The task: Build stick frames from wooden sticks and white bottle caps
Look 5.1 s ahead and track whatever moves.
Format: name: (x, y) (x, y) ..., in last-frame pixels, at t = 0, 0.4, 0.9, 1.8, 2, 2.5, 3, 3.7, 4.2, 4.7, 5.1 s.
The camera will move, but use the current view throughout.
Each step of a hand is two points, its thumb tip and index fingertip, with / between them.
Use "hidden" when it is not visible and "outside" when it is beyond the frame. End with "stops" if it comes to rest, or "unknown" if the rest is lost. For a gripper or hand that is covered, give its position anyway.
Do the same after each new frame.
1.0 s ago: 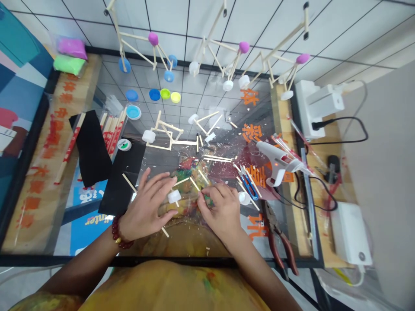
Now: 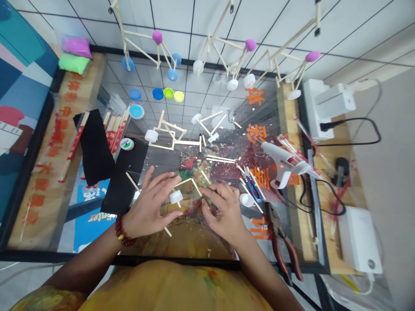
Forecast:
short wooden stick: (196, 187) (196, 187) (198, 188) (186, 208) (186, 206) (185, 206) (184, 212) stops
white hot glue gun: (285, 162) (285, 162) (285, 162) (285, 162) (285, 162) (285, 162) (285, 162) (285, 162) (285, 161) (243, 196) (202, 232)
left hand: (179, 208)/(184, 179) (180, 208)/(184, 178) (181, 208)/(180, 174) (178, 212)/(175, 177) (178, 211)/(175, 176) (174, 207)/(172, 174) (173, 210)/(163, 178) (169, 205)/(165, 181) (159, 203)/(161, 205) (162, 203)/(165, 198) (161, 200)/(165, 197)
right hand: (207, 200)/(199, 191) (205, 199)/(198, 191) (207, 194)/(205, 195) (200, 205)/(194, 206) (201, 205)/(195, 206) (199, 205)/(194, 206) (196, 194)/(189, 186) (190, 186)/(188, 182) (268, 170)/(285, 170) unknown

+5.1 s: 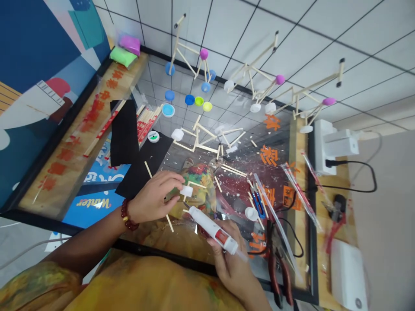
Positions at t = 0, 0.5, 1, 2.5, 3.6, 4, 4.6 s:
white hot glue gun: (214, 231) (216, 232) (211, 233) (213, 236) (237, 243) hidden hidden
right hand: (215, 241)/(212, 228) (216, 241)/(212, 231) (214, 243)/(209, 231) (218, 246)/(213, 231) (231, 247)/(234, 232) unknown

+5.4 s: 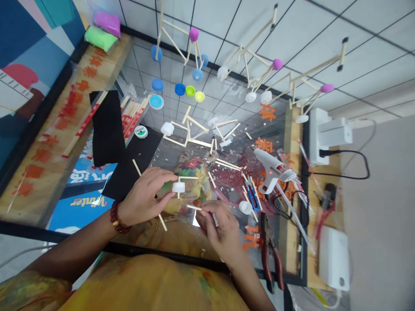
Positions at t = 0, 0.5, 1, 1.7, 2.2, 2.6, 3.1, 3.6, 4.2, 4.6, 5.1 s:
short wooden stick: (195, 208) hidden hidden (187, 198) stops
right hand: (206, 212)/(201, 212) (214, 211)/(209, 208) (211, 212)/(209, 205) (199, 200)/(193, 197) (198, 200)/(192, 197) (198, 200)/(191, 199) (197, 201)/(191, 199) (196, 201)/(190, 200) (196, 202)/(190, 200) (191, 202)/(191, 195) (194, 201)/(192, 196)

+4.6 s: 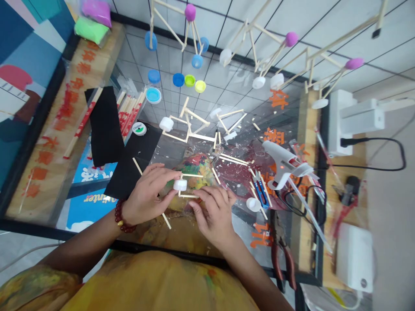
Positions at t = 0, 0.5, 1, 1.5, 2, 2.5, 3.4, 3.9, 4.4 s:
right hand: (194, 201)/(194, 193) (197, 199)/(195, 194) (196, 199)/(194, 197) (197, 199)/(194, 197) (200, 199)/(199, 194) (208, 194)/(203, 192) (195, 199)/(192, 197) (195, 200)/(191, 198) (194, 202)/(192, 194)

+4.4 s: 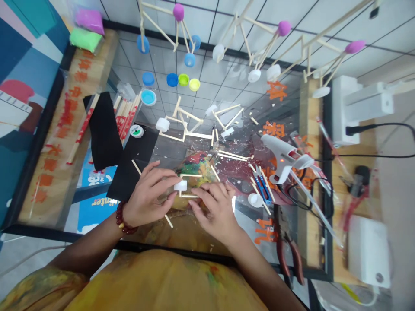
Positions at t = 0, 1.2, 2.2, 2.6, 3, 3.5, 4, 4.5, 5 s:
right hand: (194, 200)/(192, 193) (196, 200)/(193, 198) (198, 200)/(195, 199) (197, 200)/(193, 199) (197, 200)/(193, 199) (198, 200)/(192, 199) (198, 199)/(192, 199) (196, 201)/(194, 195) (213, 197)/(207, 193)

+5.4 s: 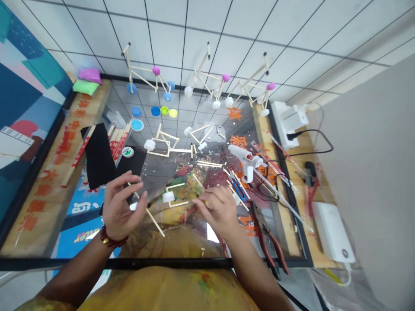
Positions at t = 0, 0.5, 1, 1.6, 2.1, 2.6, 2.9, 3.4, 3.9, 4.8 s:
short wooden stick: (198, 181) (197, 186) (198, 183) (191, 193) (189, 191) stops
left hand: (145, 192)/(141, 186) (97, 183)/(67, 175) (109, 190)/(80, 181) (162, 206)/(162, 187) (166, 206)/(168, 182) (169, 207)/(171, 181) (170, 208)/(172, 181) (176, 207)/(177, 179) stops
right hand: (199, 198)/(200, 198) (203, 192)/(199, 187) (204, 189)/(202, 188) (201, 202)/(194, 188) (193, 198)/(186, 186) (194, 198)/(185, 184) (192, 201)/(185, 186) (187, 204)/(182, 183) stops

